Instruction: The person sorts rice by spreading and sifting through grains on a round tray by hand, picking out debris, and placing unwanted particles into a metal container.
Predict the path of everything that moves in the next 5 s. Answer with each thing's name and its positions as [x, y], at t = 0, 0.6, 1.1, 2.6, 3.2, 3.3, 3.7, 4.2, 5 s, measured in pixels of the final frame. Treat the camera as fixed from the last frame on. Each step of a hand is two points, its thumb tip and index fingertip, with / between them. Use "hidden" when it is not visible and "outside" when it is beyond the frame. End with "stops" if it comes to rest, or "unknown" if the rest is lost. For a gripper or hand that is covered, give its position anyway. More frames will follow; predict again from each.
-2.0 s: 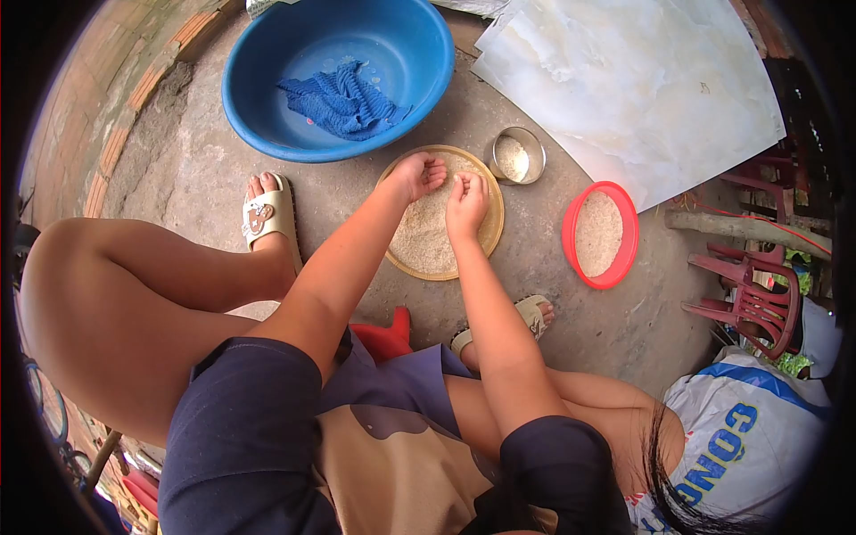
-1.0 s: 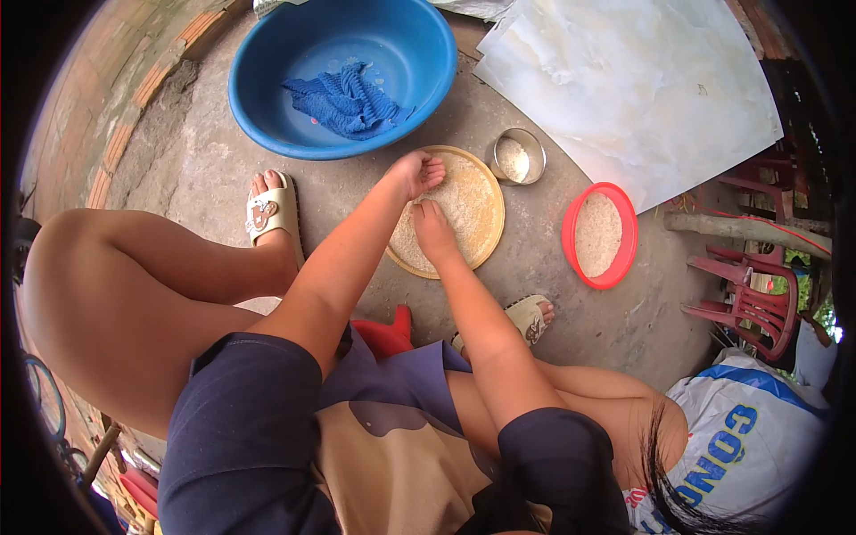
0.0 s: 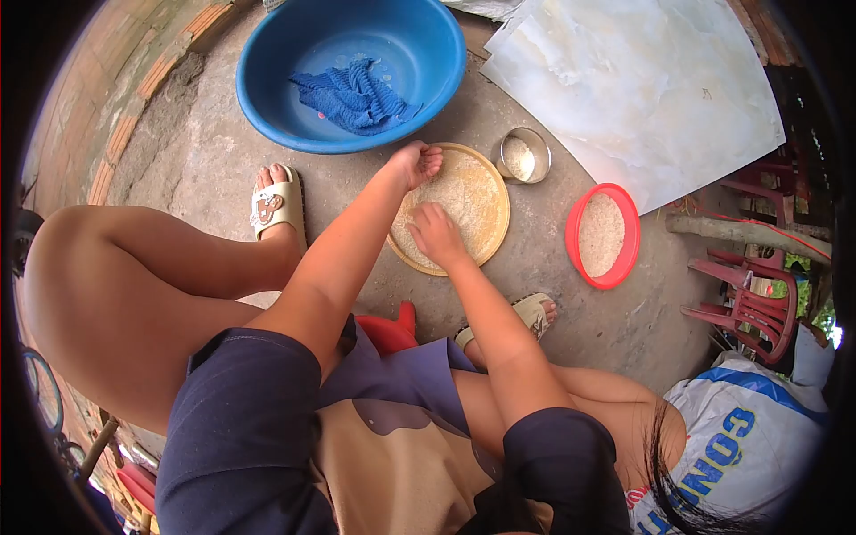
pile of rice grains: [452, 205] [430, 230] [458, 208] [469, 228] [472, 235] [473, 240] [475, 229] stops
left hand: [426, 147]/[440, 152] [428, 148]/[438, 155] [425, 148]/[435, 153] [523, 154]/[517, 140] [492, 187]/[495, 177] [498, 196]/[501, 190] [492, 187]/[492, 184] [521, 178]/[521, 173] [505, 180]/[505, 175]
right hand: [413, 223]/[416, 213] [440, 179]/[443, 177] [407, 225]/[411, 218] [480, 214]/[488, 208] [500, 207]/[502, 207] [503, 207]/[503, 207] [526, 197]/[523, 197] [508, 178]/[499, 178] [510, 201]/[493, 205]

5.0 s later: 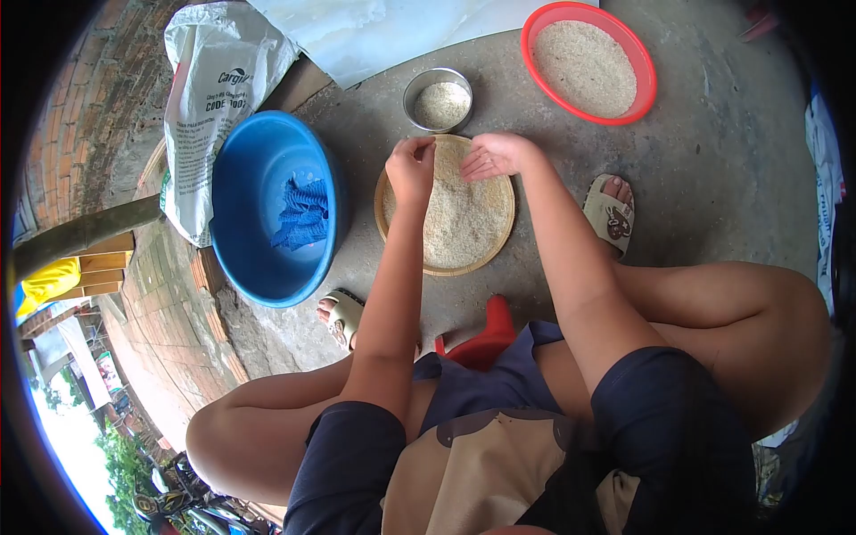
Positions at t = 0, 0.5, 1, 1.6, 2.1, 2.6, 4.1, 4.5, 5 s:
pile of rice grains: [452, 221] [459, 221] [455, 217] [447, 219] [442, 219] [443, 227] [436, 228] stops
left hand: [436, 147]/[432, 142] [457, 160]/[443, 142] [435, 161]/[434, 157] [418, 169]/[412, 160] [418, 184]/[408, 162] [416, 187]/[409, 166] [139, 361]/[130, 327] outside/[230, 528] outside
right hand: [469, 147]/[463, 165] [486, 128]/[497, 135] [481, 130]/[472, 138] [443, 123]/[436, 134] [438, 95]/[447, 98] [442, 185]/[436, 177] [120, 342]/[116, 305] [241, 520]/[244, 525] [216, 524]/outside

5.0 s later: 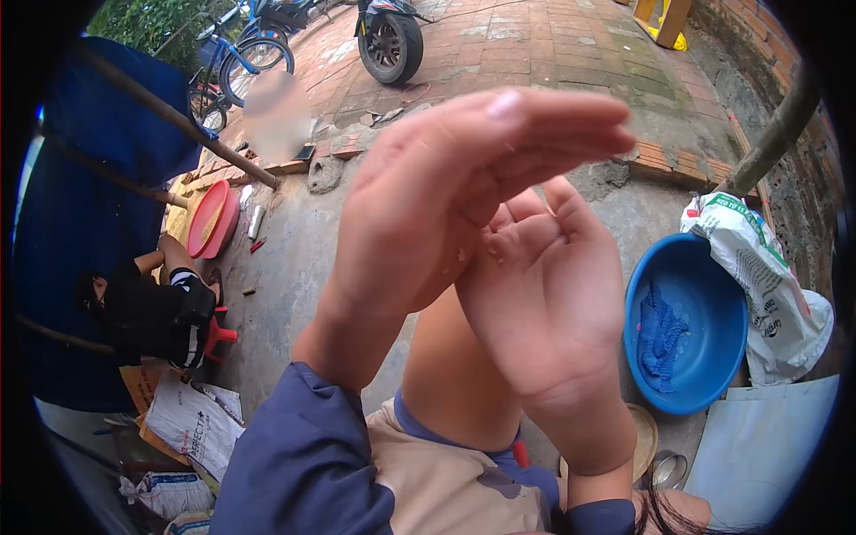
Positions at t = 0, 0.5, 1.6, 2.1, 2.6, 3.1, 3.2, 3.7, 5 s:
left hand: [487, 100]/[588, 108] [560, 158]/[588, 156] [796, 281]/[778, 286] [740, 455]/[737, 445] [640, 460]/[640, 457] [635, 453]/[639, 449] [640, 456]/[638, 452] [653, 425]/[646, 435] [650, 446]/[645, 455]
right hand: [553, 185]/[489, 147] [581, 150]/[522, 117] [764, 285]/[760, 249] [703, 462]/[699, 478] [660, 487]/[687, 482] [613, 485]/[618, 478] [625, 480]/[629, 475] [622, 469]/[629, 465] [642, 464]/[649, 460]

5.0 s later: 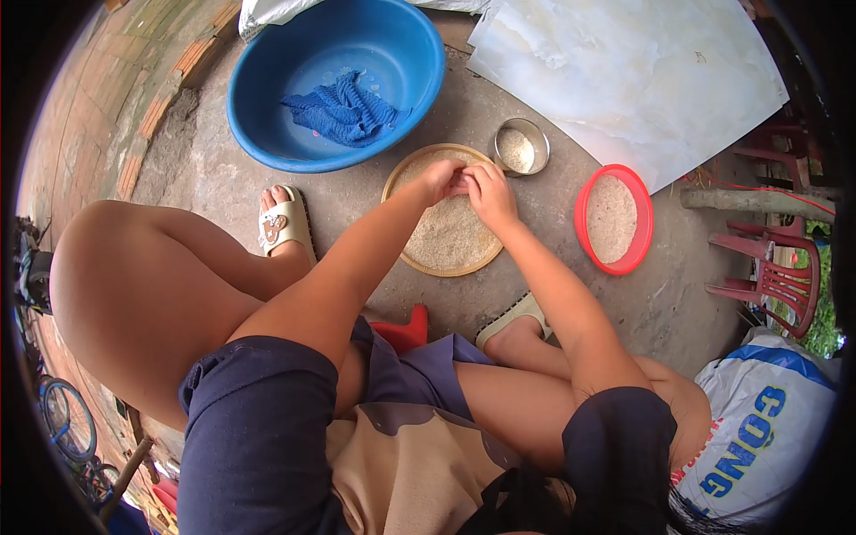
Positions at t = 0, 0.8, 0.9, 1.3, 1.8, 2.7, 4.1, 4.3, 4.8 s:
pile of rice grains: [448, 227] [448, 227] [448, 227] [436, 221] [446, 229] [446, 229] [447, 205] [452, 206] [463, 233]
left hand: [462, 160]/[472, 169] [448, 157]/[458, 168] [451, 155]/[463, 165] [430, 151]/[443, 161] [455, 156]/[467, 162] [463, 173]/[462, 158] [446, 252]/[458, 247] [449, 234]/[460, 230] [476, 207]/[480, 198]
right hand: [470, 181]/[470, 170] [453, 177]/[454, 171] [453, 172]/[454, 165] [447, 224]/[447, 217] [461, 166]/[464, 160] [480, 155]/[467, 157] [485, 195]/[485, 191] [486, 188]/[485, 187] [471, 179]/[464, 186]

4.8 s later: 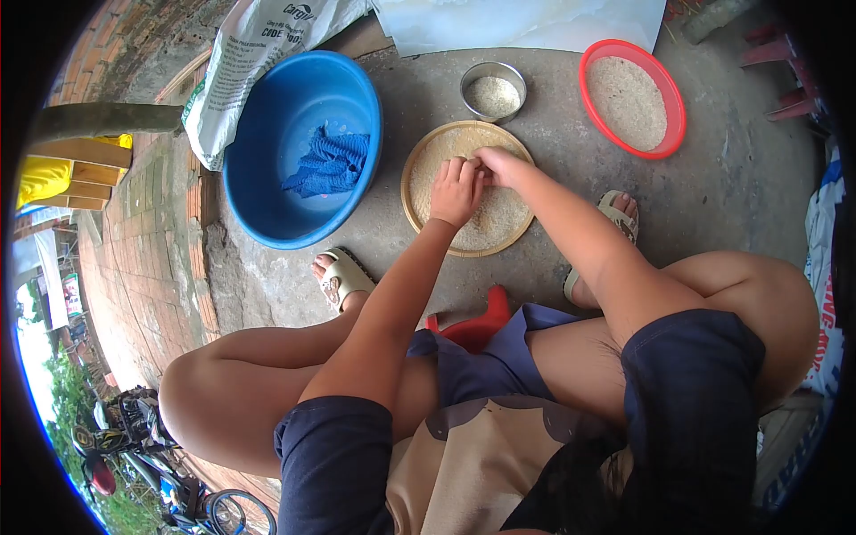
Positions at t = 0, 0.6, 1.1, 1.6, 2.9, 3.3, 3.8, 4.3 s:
left hand: [480, 176]/[477, 166] [480, 173]/[482, 166] [473, 166]/[473, 151] [470, 184]/[467, 158] [440, 146]/[448, 143] [415, 162]/[432, 159] [434, 157]/[449, 157] [434, 150]/[447, 147]
right hand: [469, 150]/[466, 161] [483, 140]/[479, 156] [483, 138]/[482, 146] [476, 17]/[489, 40] [447, 146]/[449, 144] [480, 171]/[480, 166] [463, 172]/[463, 162] [441, 156]/[442, 152]

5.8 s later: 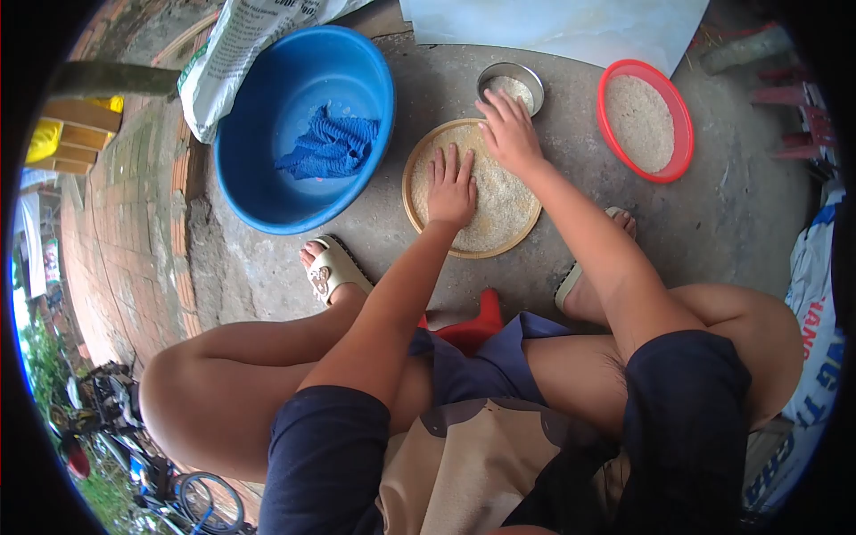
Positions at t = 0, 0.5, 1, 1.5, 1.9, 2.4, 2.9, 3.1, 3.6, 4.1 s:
pile of rice grains: hidden [476, 208] [473, 204] [475, 210] [476, 207] [489, 202] [489, 202] [489, 202] [468, 204] [461, 221]
right hand: [482, 121]/[482, 101] [479, 156]/[481, 155] [489, 176]/[491, 168] [476, 157]/[476, 147] [486, 156]/[485, 152] [511, 165]/[516, 150] [520, 160]/[520, 145] [516, 167]/[515, 155] [491, 177]/[489, 170] [428, 171]/[429, 166]

